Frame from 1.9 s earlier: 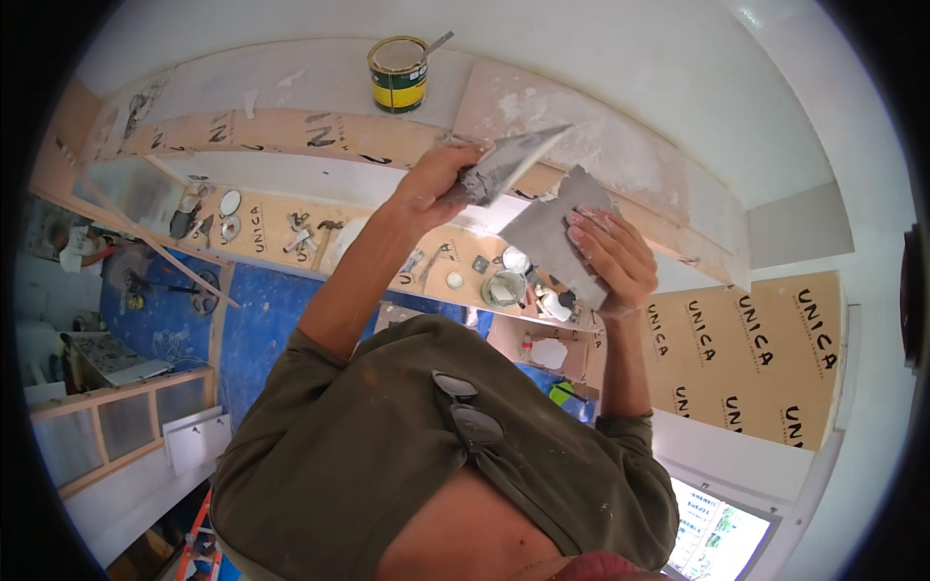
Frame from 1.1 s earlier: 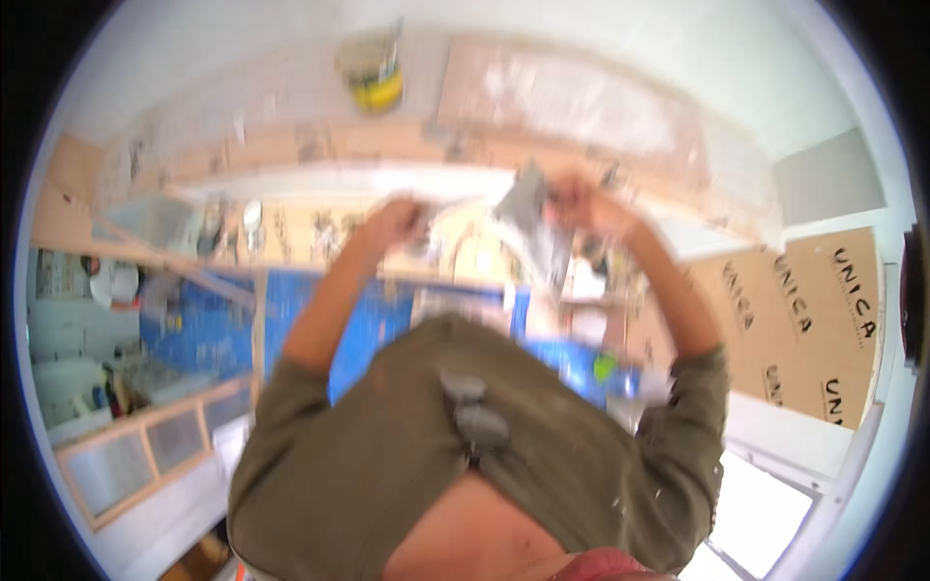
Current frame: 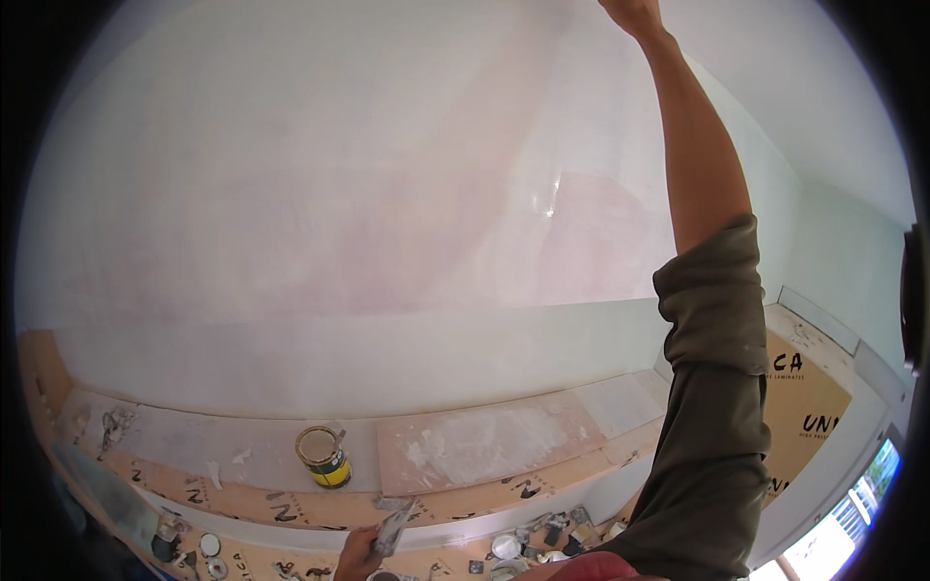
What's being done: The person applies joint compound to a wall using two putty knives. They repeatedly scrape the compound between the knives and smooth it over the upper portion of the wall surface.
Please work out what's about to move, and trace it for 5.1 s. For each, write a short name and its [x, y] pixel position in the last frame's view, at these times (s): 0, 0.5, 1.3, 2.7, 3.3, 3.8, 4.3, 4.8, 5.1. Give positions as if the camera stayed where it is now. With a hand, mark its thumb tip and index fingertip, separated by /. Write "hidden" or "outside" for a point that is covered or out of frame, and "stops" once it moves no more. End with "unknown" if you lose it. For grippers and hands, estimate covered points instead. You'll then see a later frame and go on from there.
wide metal putty knife: [392, 529] [389, 521] [416, 555] [398, 573] outside outside outside [427, 530] [428, 525]
wide metal putty knife: hidden hidden [517, 246] hidden [411, 342] [444, 319] [479, 296] [437, 502] [466, 533]
left hand: [378, 525]/[389, 524] [373, 522]/[382, 521] [405, 541]/[416, 542] [379, 561]/[393, 560] [374, 571]/[388, 571] [380, 577]/[393, 578] [387, 574]/[400, 572] [408, 513]/[426, 510] [415, 513]/[430, 509]
right hand: outside outside [557, 262]/[530, 248] [452, 150]/[419, 131] [441, 341]/[418, 330] [506, 144]/[475, 124] [504, 318]/[495, 304] [462, 516]/[453, 500] [478, 539]/[469, 530]

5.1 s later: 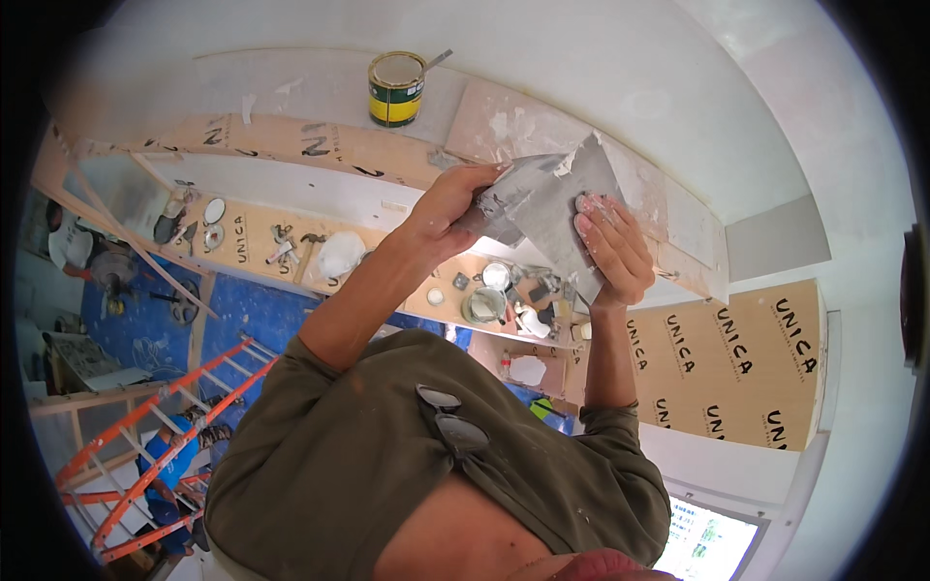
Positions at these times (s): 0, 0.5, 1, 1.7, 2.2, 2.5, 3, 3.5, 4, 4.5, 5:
wide metal putty knife: [504, 192] [461, 241] [439, 297] [412, 237] [423, 237] [410, 239] [403, 232] [404, 244] [396, 250] [383, 250] [388, 251]
wide metal putty knife: [570, 215] [533, 213] [500, 260] [699, 181] [737, 91] [709, 59] [708, 82] [672, 48] [776, 73] [763, 54] outside
left hand: [500, 168]/[517, 174] [464, 194]/[475, 203] [443, 278]/[454, 286] [398, 242]/[419, 240] [414, 233]/[433, 233] [402, 235]/[420, 236] [396, 229]/[411, 227] [396, 239]/[409, 237] [384, 244]/[402, 244] [371, 246]/[388, 245] [376, 246]/[392, 245]
right hand: [575, 232]/[578, 213] [601, 195]/[571, 183] [512, 249]/[497, 233] [706, 208]/[711, 182] [742, 126]/[747, 93] [702, 75]/[705, 46] [701, 101]/[704, 76] [690, 81]/[681, 54] [772, 111]/[779, 95] [759, 72]/[767, 54] [646, 46]/[647, 11]

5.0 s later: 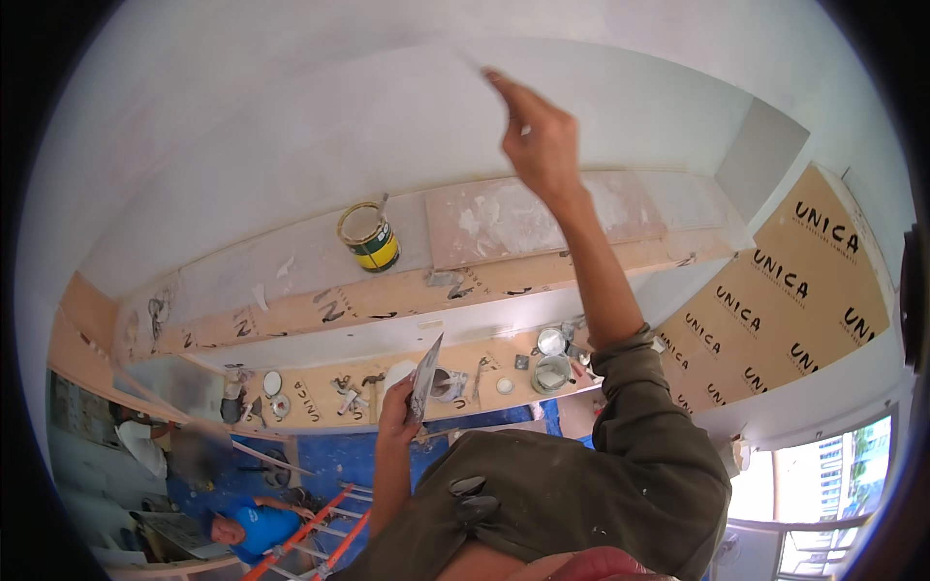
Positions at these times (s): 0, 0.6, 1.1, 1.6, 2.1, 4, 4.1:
wide metal putty knife: [426, 376] [418, 387] [417, 387] [426, 390] [433, 386] [444, 319] [444, 319]
wide metal putty knife: [477, 67] [547, 27] [420, 97] outside outside hidden hidden
left hand: [414, 376]/[427, 370] [407, 380]/[419, 380] [405, 385]/[415, 384] [414, 388]/[425, 383] [422, 388]/[434, 376] [441, 350]/[440, 326] [441, 349]/[439, 324]
right hand: [517, 99]/[493, 70] [566, 67]/[545, 39] [467, 113]/[441, 90] [608, 8]/outside [613, 16]/outside unknown

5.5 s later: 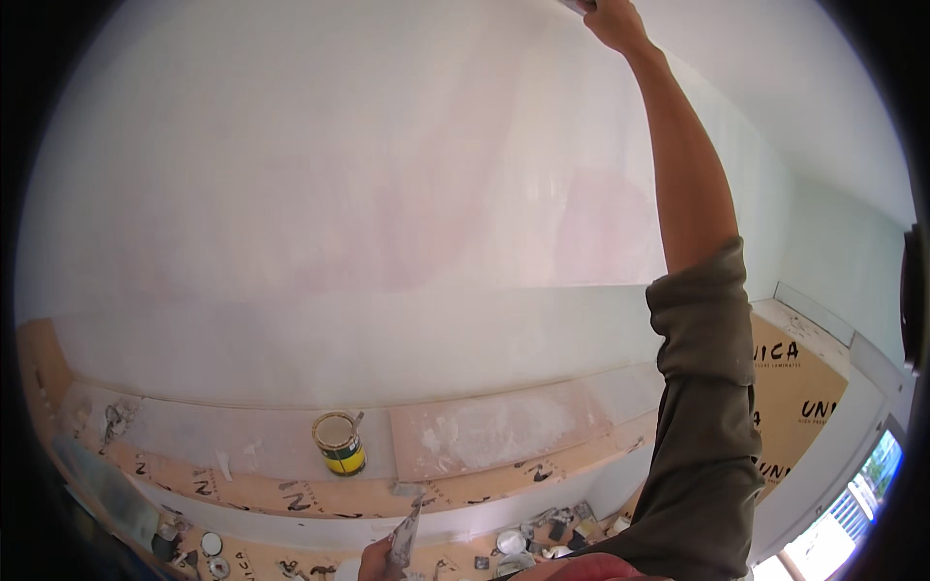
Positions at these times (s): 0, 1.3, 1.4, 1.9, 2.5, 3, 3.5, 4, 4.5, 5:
wide metal putty knife: [405, 535] [414, 547] [411, 545] [406, 535] [400, 561] [390, 568] [385, 571] [382, 571] [401, 571] outside
wide metal putty knife: [577, 6] hidden hidden hidden [420, 216] [424, 276] [422, 210] [483, 182] [446, 314] [519, 208]
left hand: [394, 551]/[399, 537] [399, 545]/[415, 541] [406, 557]/[409, 541] [390, 537]/[406, 533] [384, 560]/[398, 555] [371, 563]/[384, 559] [369, 568]/[381, 561] [368, 568]/[380, 562] [383, 563]/[398, 561] [386, 580]/[398, 573]
right hand: [596, 3]/outside [562, 5]/outside outside outside [470, 245]/[437, 225] [424, 293]/[410, 266] [447, 227]/[415, 215] [516, 209]/[485, 182] [490, 319]/[461, 309] [531, 226]/[501, 204]

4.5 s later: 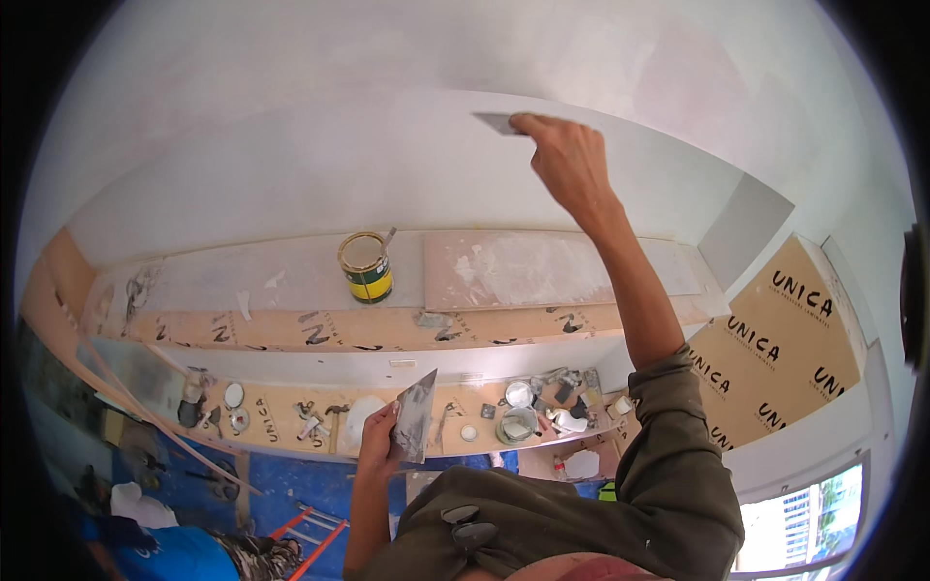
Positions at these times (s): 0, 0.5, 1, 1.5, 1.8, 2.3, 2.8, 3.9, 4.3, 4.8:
wide metal putty knife: [414, 417] [413, 434] [427, 430] [451, 423] [459, 424] [441, 432] [457, 385] [440, 415] [398, 402] [435, 411]
wide metal putty knife: [506, 123] [606, 28] [588, 83] [568, 141] [568, 126] [568, 98] [514, 302] [479, 387] [494, 398] [636, 76]
left hand: [397, 406]/[413, 405] [398, 427]/[410, 418] [412, 420]/[426, 414] [436, 411]/[450, 409] [440, 413]/[453, 412] [422, 420]/[436, 415] [427, 367]/[444, 361] [430, 394]/[437, 400] [386, 397]/[400, 399] [421, 403]/[437, 403]
right hand: [556, 137]/[524, 120] [616, 50]/[585, 20] [689, 11]/outside [597, 166]/[581, 143] outside [578, 119]/[577, 104] [532, 317]/[522, 296] [487, 383]/[474, 385] [497, 400]/[479, 387] [665, 124]/[648, 79]

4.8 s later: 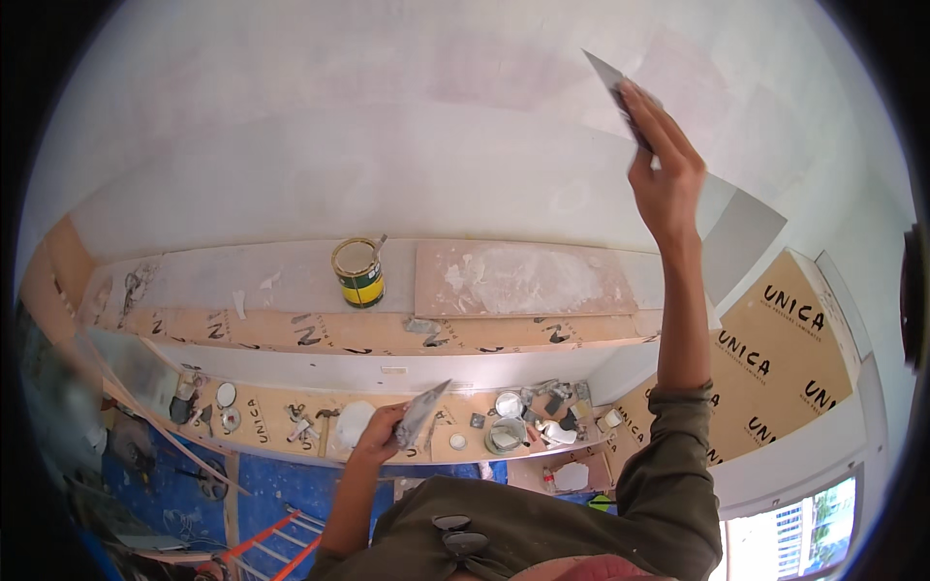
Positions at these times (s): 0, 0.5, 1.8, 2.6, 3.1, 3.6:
wide metal putty knife: [618, 90] [579, 72] [552, 81] [518, 161] [499, 207] [495, 317]
left hand: [408, 405]/[424, 406] [406, 419]/[420, 419] [410, 414]/[425, 415] [410, 403]/[424, 405] [405, 398]/[419, 399] [377, 407]/[393, 400]
right hand: [646, 136]/[628, 92] [581, 87]/[559, 54] [559, 101]/[534, 76] outside [510, 221]/[510, 218] [517, 306]/[507, 296]

